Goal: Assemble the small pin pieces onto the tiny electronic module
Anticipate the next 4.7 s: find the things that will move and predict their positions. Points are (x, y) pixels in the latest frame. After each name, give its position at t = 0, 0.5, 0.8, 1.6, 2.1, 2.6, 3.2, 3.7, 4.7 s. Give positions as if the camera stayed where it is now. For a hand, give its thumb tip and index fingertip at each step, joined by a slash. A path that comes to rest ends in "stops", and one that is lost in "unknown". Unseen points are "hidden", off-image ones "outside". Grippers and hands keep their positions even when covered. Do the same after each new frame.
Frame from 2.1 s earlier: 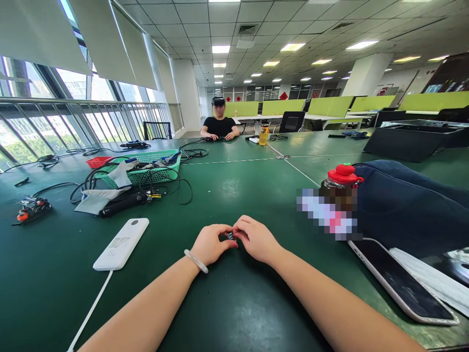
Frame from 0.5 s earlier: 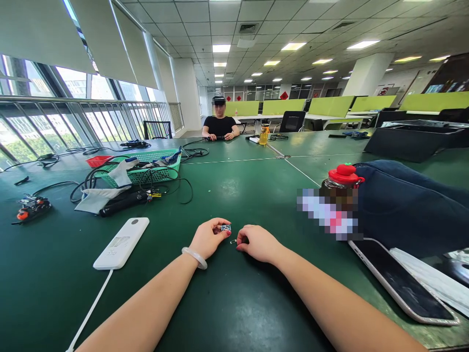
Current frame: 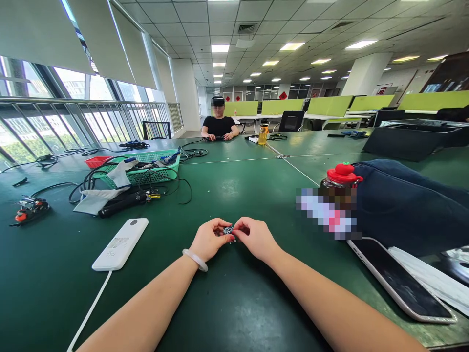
small white-tipped pin piece: (231, 243) (231, 243) (231, 243) (231, 243) (234, 243) (236, 242) (237, 242) stops
left hand: (235, 238)/(232, 228) (235, 234)/(232, 227) (233, 231)/(234, 226) (230, 225)/(231, 224) (231, 226)/(231, 224) (232, 227)/(231, 225) (232, 228)/(232, 224) (232, 227)/(231, 225) (235, 234)/(234, 226)
right hand: (235, 231)/(234, 232) (234, 229)/(231, 231) (233, 229)/(230, 230) (234, 244)/(236, 244) (236, 240)/(237, 242) (240, 238)/(239, 241) (241, 238)/(241, 242) (243, 233)/(238, 238) (244, 237)/(244, 240)

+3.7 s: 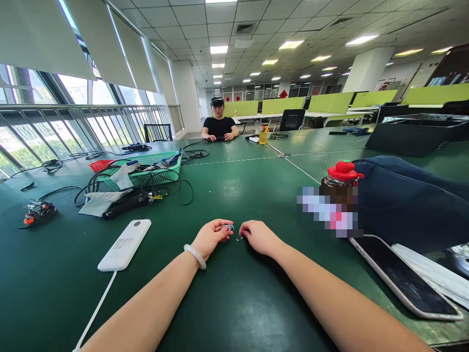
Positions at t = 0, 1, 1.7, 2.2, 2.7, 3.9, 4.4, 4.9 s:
small white-tipped pin piece: (238, 240) (241, 239) (244, 222) hidden hidden hidden hidden hidden
left hand: (233, 226)/(233, 224) (236, 233)/(235, 225) (239, 238)/(236, 229) (240, 242)/(238, 234) (238, 233)/(237, 225) (178, 221)/(185, 211) (166, 222)/(170, 217) (169, 224)/(174, 218)
right hand: (245, 232)/(240, 237) (245, 236)/(246, 239) (249, 222)/(249, 226) (238, 231)/(237, 235) (239, 230)/(237, 228) (235, 234)/(236, 233) (236, 233)/(236, 236) (237, 233)/(237, 238)

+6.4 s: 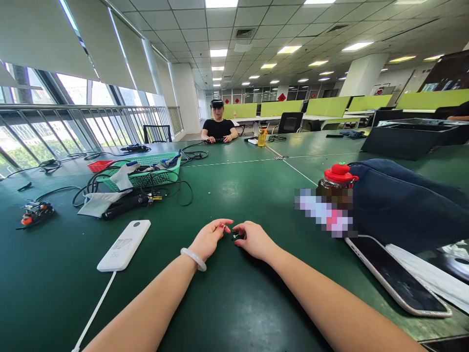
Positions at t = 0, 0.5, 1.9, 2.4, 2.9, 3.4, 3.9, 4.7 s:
tiny blue electronic module: (236, 235) (228, 231) (230, 229) (229, 230) (229, 232) (230, 230) (230, 227) (231, 231)
left hand: (225, 225)/(232, 223) (226, 225)/(231, 227) (233, 234)/(234, 224) (234, 236)/(236, 225) (231, 237)/(237, 222) stops
right hand: (237, 241)/(233, 230) (237, 238)/(232, 236) (234, 229)/(235, 223) (233, 228)/(236, 225) (234, 231)/(235, 225) (234, 230)/(235, 228) (234, 228)/(234, 227) (233, 232)/(231, 231)

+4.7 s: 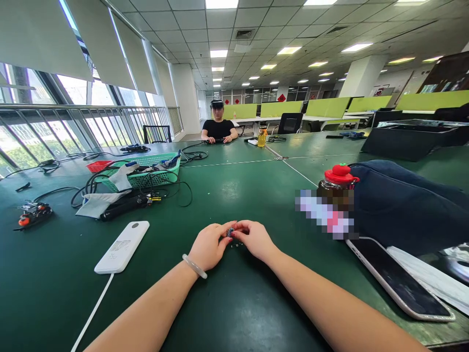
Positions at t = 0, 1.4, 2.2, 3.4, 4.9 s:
tiny blue electronic module: (230, 233) (222, 232) (227, 235) (219, 227) (226, 232)
left hand: (229, 237)/(236, 222) (224, 235)/(232, 226) (232, 239)/(238, 230) (220, 226)/(225, 224) (229, 237)/(232, 229)
right hand: (232, 233)/(231, 233) (242, 257)/(238, 240) (243, 244)/(242, 245) (234, 237)/(230, 238) (233, 233)/(231, 235)

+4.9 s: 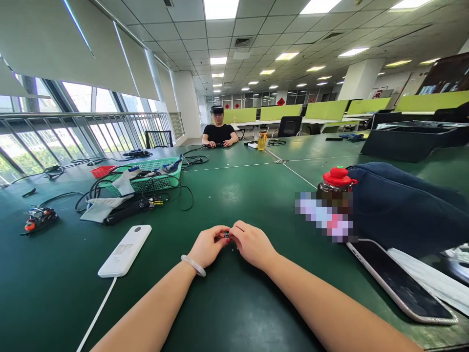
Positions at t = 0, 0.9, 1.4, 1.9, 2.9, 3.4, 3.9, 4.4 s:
right hand: (233, 236)/(232, 239) (236, 242)/(236, 240) (247, 247)/(248, 246) (245, 245)/(246, 244) (235, 235)/(232, 238) (234, 235)/(236, 235) (233, 246)/(233, 247) (235, 237)/(233, 240)

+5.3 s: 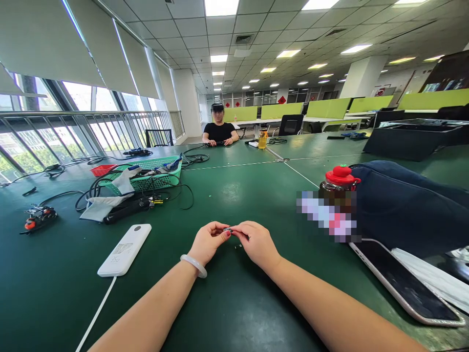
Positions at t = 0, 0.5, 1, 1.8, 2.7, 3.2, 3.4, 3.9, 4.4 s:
small white-tipped pin piece: (240, 245) (240, 245) (240, 245) hidden hidden (245, 235) (245, 234) (244, 231) (245, 237)
left hand: (233, 232)/(231, 229) (232, 234)/(232, 229) (231, 232)/(232, 227) (232, 234)/(232, 229) (233, 240)/(233, 233) stops
right hand: (234, 231)/(229, 231) (234, 232)/(228, 231) (238, 233)/(226, 227) (242, 251)/(239, 252) (245, 245)/(241, 246) (249, 231)/(248, 235) (250, 231)/(249, 233) (250, 229)/(248, 233) (251, 237)/(249, 240)

